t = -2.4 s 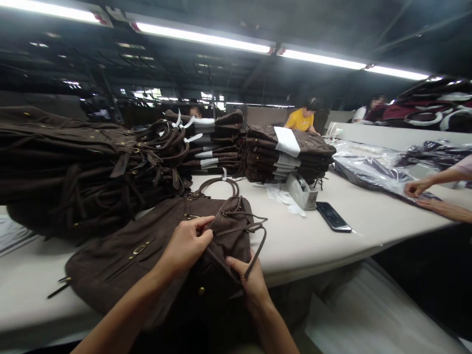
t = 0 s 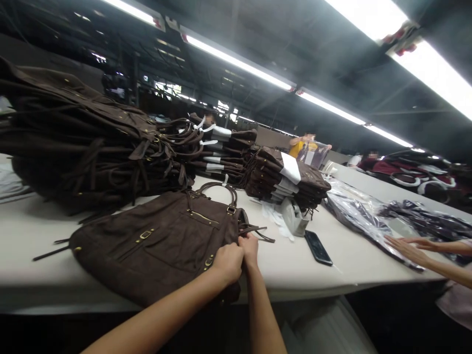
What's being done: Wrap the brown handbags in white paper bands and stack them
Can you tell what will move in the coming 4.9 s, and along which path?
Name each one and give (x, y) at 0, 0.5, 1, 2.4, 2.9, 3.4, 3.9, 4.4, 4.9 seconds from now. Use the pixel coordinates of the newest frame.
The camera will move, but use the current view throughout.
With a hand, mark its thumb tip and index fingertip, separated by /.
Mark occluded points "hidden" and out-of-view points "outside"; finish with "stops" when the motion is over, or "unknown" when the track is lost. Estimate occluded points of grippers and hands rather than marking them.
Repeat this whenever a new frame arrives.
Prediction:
brown suede handbag: (170, 246) (170, 247) (172, 247) (193, 235) (194, 232) (201, 232) (202, 230) (199, 232) (197, 233)
left hand: (237, 262)/(241, 259) (231, 267)/(241, 256) (243, 272)/(246, 266) (256, 261)/(259, 234) (256, 259)/(257, 231) (253, 254)/(254, 229) (253, 252)/(254, 228) (251, 253)/(254, 226) (242, 264)/(259, 240)
right hand: (241, 237)/(240, 233) (243, 230)/(242, 246) (242, 226)/(238, 234) (270, 225)/(258, 231) (262, 240)/(258, 249) (263, 248)/(256, 240) (255, 234)/(255, 237) (250, 234)/(256, 236) (261, 240)/(258, 233)

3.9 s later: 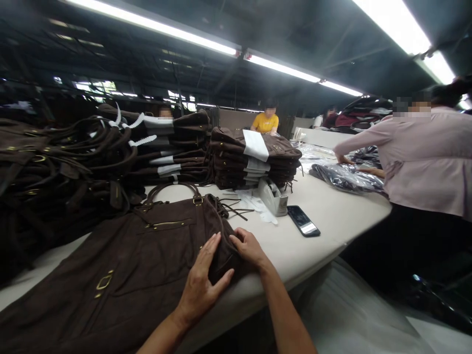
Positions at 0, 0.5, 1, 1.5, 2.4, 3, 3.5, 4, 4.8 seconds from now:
brown suede handbag: (142, 270) (140, 274) (142, 273) (136, 275) (152, 281) (110, 314) (106, 310) (117, 303) (131, 285)
left hand: (227, 266)/(220, 237) (226, 267)/(218, 235) (220, 283)/(233, 244) (227, 285)/(230, 243) (32, 311)/(19, 317) outside/(9, 344) outside outside outside
right hand: (229, 238)/(231, 240) (221, 240)/(231, 238) (236, 244)/(231, 236) (221, 249)/(223, 259) (229, 244)/(234, 233) (92, 271)/(90, 265) (15, 276)/(76, 269) (6, 289)/(65, 281) (21, 280)/(71, 267)

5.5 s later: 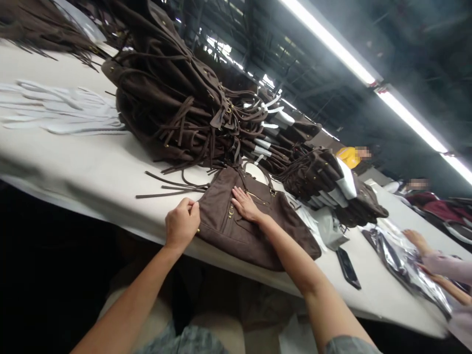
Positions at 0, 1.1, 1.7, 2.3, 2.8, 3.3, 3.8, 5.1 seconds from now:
brown suede handbag: (249, 221) (264, 227) (277, 218) (270, 213) (270, 212) (264, 209) (264, 206) (268, 211)
left hand: (196, 204)/(196, 209) (218, 247)/(226, 228) (242, 216)/(236, 214) (248, 218)/(245, 209) (253, 210)/(248, 206) (250, 207)/(245, 208) (246, 211)/(248, 213) (226, 196)/(216, 179)
right hand: (231, 195)/(232, 191) (286, 283)/(286, 251) (298, 262)/(307, 261) (296, 252)/(296, 235) (285, 241)/(289, 235) (282, 220)/(284, 224) (298, 230)/(297, 233) (304, 241)/(316, 234)

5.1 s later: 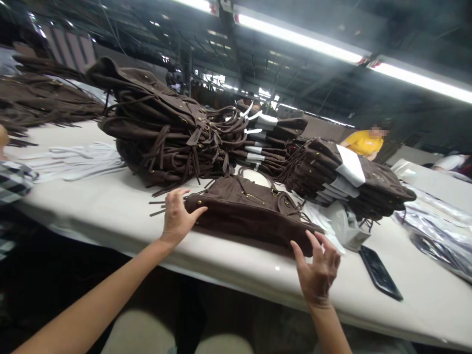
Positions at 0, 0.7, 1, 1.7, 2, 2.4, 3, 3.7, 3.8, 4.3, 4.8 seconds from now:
brown suede handbag: (247, 214) (246, 215) (244, 234) (244, 233) (243, 231) (246, 229) (249, 229) (247, 227) (247, 225) (252, 211) (252, 219)
left hand: (204, 208)/(190, 192) (196, 196)/(198, 199) (194, 218)/(188, 224) (202, 230)/(205, 208) (212, 228)/(211, 224) (201, 238)/(209, 243) (198, 223)/(218, 232) (195, 242)/(216, 236) (198, 240)/(216, 234) (213, 218)/(230, 213) (211, 217)/(234, 213)
right hand: (293, 242)/(304, 232) (279, 219)/(285, 220) (266, 254)/(271, 251) (261, 251)/(265, 259) (273, 256)/(271, 244) (288, 271)/(285, 279) (304, 273)/(299, 279) (289, 293)/(287, 277) (293, 289)/(286, 277) (308, 250)/(300, 244) (303, 255)/(297, 233)

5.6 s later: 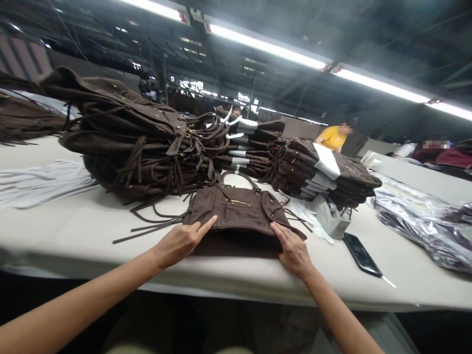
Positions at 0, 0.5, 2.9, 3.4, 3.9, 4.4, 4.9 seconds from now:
brown suede handbag: (236, 218) (237, 215) (226, 242) (234, 227) (233, 220) (230, 220) (225, 222)
left hand: (193, 232)/(214, 218) (203, 215)/(221, 207) unknown
right hand: (286, 251)/(272, 225) (278, 245)/(272, 220) (316, 279)/(300, 259) (306, 268)/(293, 243) (296, 261)/(282, 238) (292, 262)/(283, 238) (264, 216)/(268, 214)

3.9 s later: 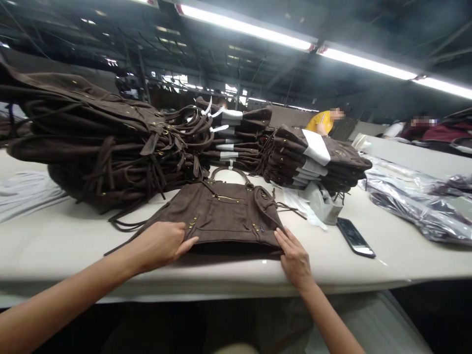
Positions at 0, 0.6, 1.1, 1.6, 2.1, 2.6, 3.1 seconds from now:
brown suede handbag: (221, 218) (216, 220) (213, 221) (210, 219) (213, 218) stops
right hand: (289, 254)/(273, 231) (284, 255)/(274, 232) (255, 211)/(259, 208) (275, 198)/(274, 200) (272, 206)/(269, 201) (257, 199)/(263, 199) (256, 188)/(267, 187)

